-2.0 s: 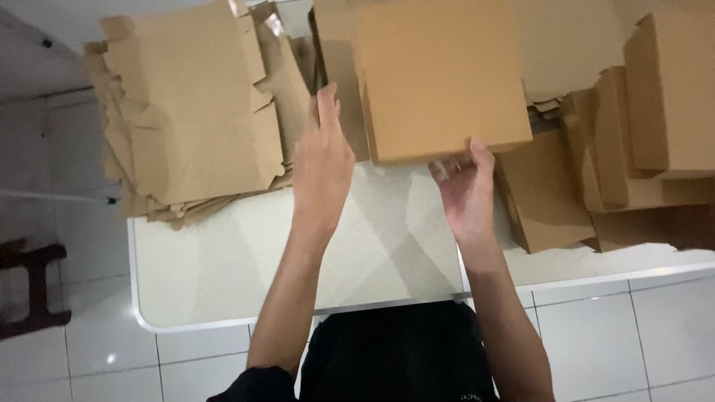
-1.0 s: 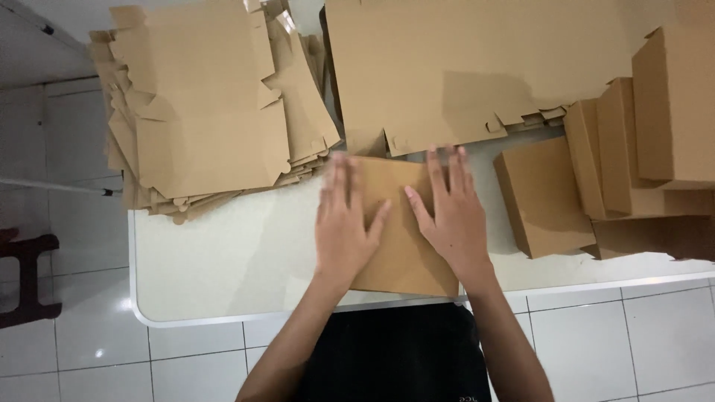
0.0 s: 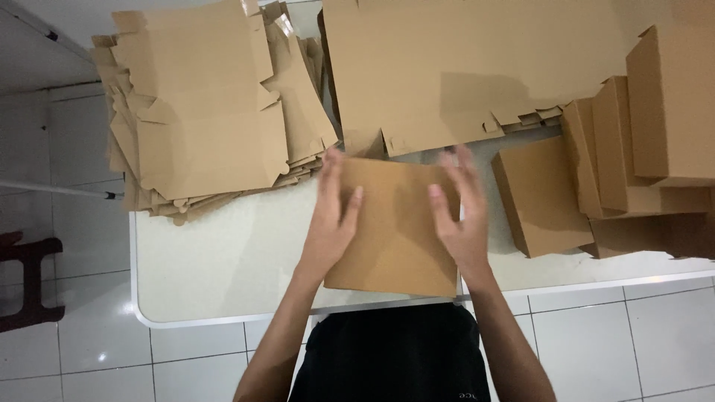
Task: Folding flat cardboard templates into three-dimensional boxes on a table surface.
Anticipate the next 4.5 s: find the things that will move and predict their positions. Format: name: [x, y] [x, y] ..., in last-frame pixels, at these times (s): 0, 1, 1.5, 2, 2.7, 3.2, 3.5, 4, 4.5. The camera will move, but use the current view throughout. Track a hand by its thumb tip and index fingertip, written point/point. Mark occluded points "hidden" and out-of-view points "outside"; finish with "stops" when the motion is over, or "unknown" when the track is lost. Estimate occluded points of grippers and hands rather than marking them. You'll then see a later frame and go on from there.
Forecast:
folded brown cardboard box: [394, 227] [401, 216] [407, 212] [403, 215] [409, 204] [412, 201] [412, 193] [385, 233] [402, 214]
left hand: [360, 189]/[339, 149] [319, 259]/[312, 182] [332, 258]/[326, 185] [352, 265]/[321, 190] [327, 218]/[352, 197] [358, 248]/[336, 175] [355, 228]/[347, 192] [416, 278]/[373, 193] [416, 252]/[384, 166]
right hand: [435, 186]/[440, 153] [428, 245]/[467, 169] [431, 247]/[440, 219] [448, 284]/[487, 176] [458, 241]/[469, 210] [435, 231]/[447, 221] [439, 229]/[448, 201] [497, 297]/[527, 253] [435, 249]/[447, 222]

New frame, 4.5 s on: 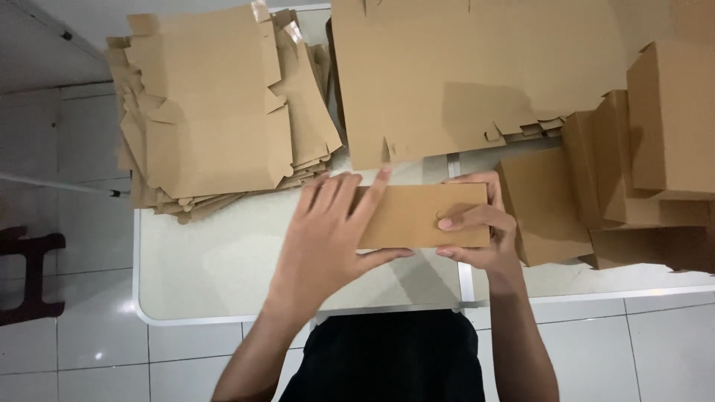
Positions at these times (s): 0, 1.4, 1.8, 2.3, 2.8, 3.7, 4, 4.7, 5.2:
folded brown cardboard box: [402, 217] [409, 198] [383, 234] [391, 204] [399, 202] [396, 206] [372, 194] [602, 149] outside
left hand: [415, 254]/[385, 169] [354, 235]/[316, 172] [402, 273]/[375, 188] [419, 251]/[381, 141] [342, 237]/[320, 153] [320, 221]/[322, 180] [301, 221]/[310, 188] [446, 220]/[441, 150] [434, 225]/[449, 206]
right hand: [434, 252]/[446, 226] [433, 246]/[449, 215] [438, 309]/[489, 182] [419, 245]/[468, 155] [447, 248]/[441, 215] [425, 263]/[440, 240] [416, 288]/[417, 283] [513, 270]/[491, 243] outside/[708, 216]

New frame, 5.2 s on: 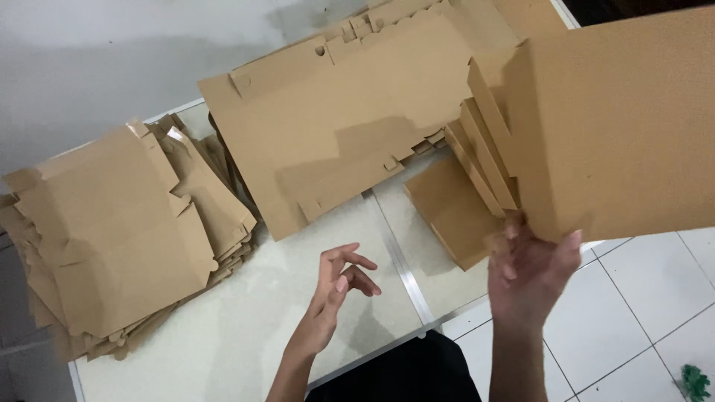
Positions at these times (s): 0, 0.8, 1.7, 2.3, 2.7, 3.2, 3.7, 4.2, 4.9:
flat cardboard box template: [115, 229] [115, 229] [115, 229] [110, 230] [116, 231] [131, 255] [277, 263] [266, 238] [311, 285]
left hand: [343, 278]/[358, 249] [350, 277]/[365, 255] [294, 269]/[301, 245] [221, 258]/[187, 248] [210, 262]/[191, 246] [187, 288]/[179, 285] [348, 289]/[332, 247] [338, 260]/[331, 227] [340, 266]/[307, 216]
right hand: [578, 233]/[556, 187] [589, 229]/[548, 177] [313, 293]/[302, 264] [301, 295]/[298, 274] [299, 293]/[299, 276] [302, 288]/[304, 280] [362, 244]/[328, 245] [344, 264]/[344, 228] [352, 226]/[345, 212]

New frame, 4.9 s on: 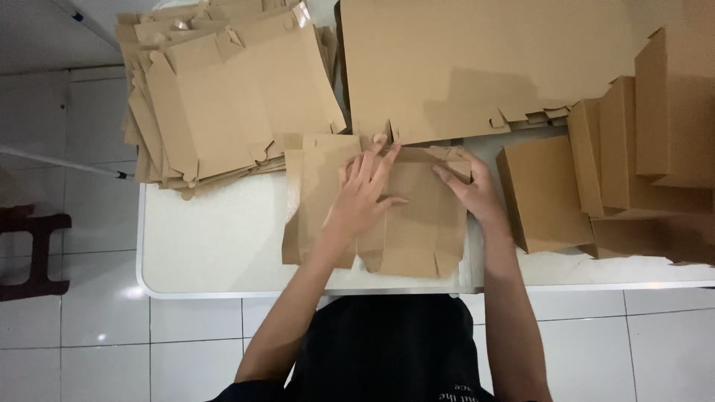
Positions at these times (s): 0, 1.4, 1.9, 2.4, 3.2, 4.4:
flat cardboard box template: [374, 209] [370, 202] stops
left hand: [407, 203]/[399, 142] [391, 190]/[394, 163] [392, 191]/[396, 172] [390, 193]/[394, 181] [389, 196]/[385, 189] [408, 241]/[405, 219]
right hand: [436, 169]/[434, 154] [410, 182]/[403, 162] [404, 190]/[405, 177] [404, 188]/[410, 177] [409, 189]/[413, 181] [409, 183]/[411, 168]

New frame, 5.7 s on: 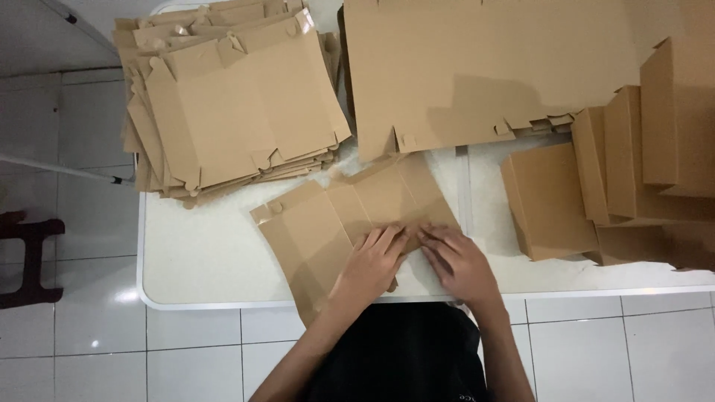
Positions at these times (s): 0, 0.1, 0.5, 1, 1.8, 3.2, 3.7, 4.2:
flat cardboard box template: [352, 234] [352, 233] [354, 233] [355, 234] [364, 244] [400, 241] [381, 211] [390, 224]
left hand: [406, 259]/[408, 239] [402, 260]/[404, 240] [409, 258]/[418, 241] [400, 247]/[403, 240] [415, 274]/[415, 256] [390, 225]/[346, 168] [344, 179]/[322, 157] [396, 218]/[387, 179]
right hand: [421, 249]/[416, 242] [422, 249]/[421, 243] [448, 250]/[450, 214] [455, 228]/[456, 228] [459, 228]/[461, 198] [487, 256]/[481, 251] [467, 156]/[465, 119] [395, 203]/[406, 163]

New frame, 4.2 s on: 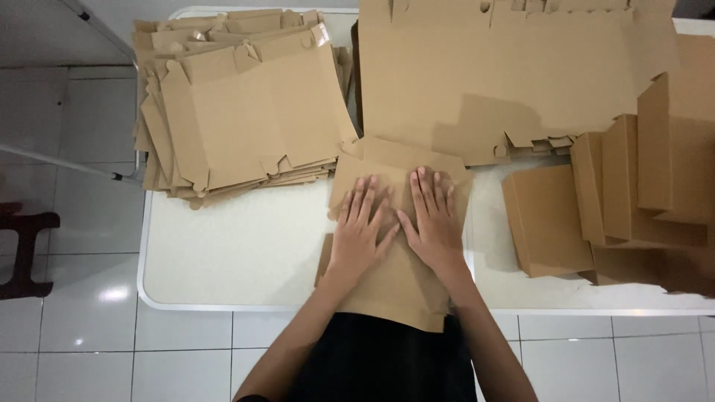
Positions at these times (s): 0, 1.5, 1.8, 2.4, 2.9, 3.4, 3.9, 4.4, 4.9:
flat cardboard box template: [393, 234] [392, 261] [392, 262] [398, 252] [398, 252] [399, 250] [400, 251] [407, 250] [420, 254]
left hand: [399, 229]/[393, 190] [381, 225]/[377, 193] [387, 230]/[396, 200] [397, 214]/[366, 174] [393, 217]/[403, 186] [397, 208]/[351, 167] [409, 228]/[408, 190] [414, 230]/[397, 198] [426, 246]/[398, 221]
right hand: [399, 213]/[411, 176] [415, 219]/[419, 186] [390, 229]/[397, 193] [402, 210]/[424, 173] [400, 216]/[407, 183] [419, 208]/[461, 165] [428, 202]/[452, 170] [421, 197]/[449, 156] [403, 192]/[415, 164]

